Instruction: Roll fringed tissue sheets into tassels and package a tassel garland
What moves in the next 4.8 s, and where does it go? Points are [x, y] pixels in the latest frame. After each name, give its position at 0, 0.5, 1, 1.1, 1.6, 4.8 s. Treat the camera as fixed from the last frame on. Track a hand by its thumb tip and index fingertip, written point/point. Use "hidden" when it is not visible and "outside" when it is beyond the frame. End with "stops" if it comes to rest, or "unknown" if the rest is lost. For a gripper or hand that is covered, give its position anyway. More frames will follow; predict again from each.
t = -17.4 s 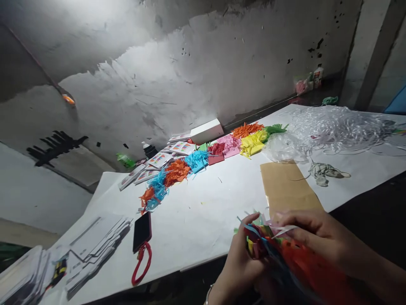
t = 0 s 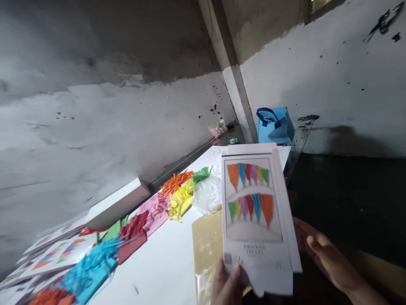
tassel bunting packaging box: [257, 219] outside outside outside outside outside
left hand: [240, 264]/[233, 253] outside outside outside outside unknown
right hand: [299, 235]/[283, 225] outside unknown

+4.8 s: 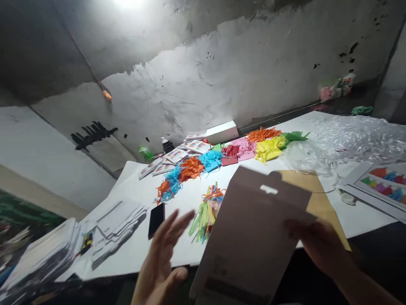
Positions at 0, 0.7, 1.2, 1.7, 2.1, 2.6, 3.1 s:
tassel bunting packaging box: [252, 241] [242, 244] [239, 238] [247, 228] [257, 247] [260, 244] [257, 240]
left hand: [184, 259]/[178, 211] [236, 220]/[242, 218] [228, 213]/[234, 214] [241, 214]/[248, 209] [247, 235]/[250, 219] [237, 242]/[235, 233] [242, 240]/[244, 234]
right hand: [282, 218]/[285, 228] [258, 217]/[250, 215] unknown

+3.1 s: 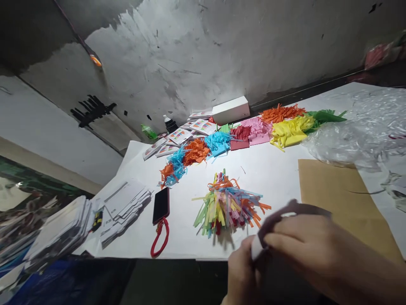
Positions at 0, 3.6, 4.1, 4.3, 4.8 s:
tassel bunting packaging box: [289, 267] [286, 252] [285, 246] [286, 248] [282, 254]
left hand: [262, 256]/[262, 241] [243, 242]/[245, 250] [246, 242]/[244, 235] [245, 243]/[249, 247] [247, 235]/[255, 236]
right hand: [291, 237]/[274, 236] [315, 234]/[318, 235] unknown

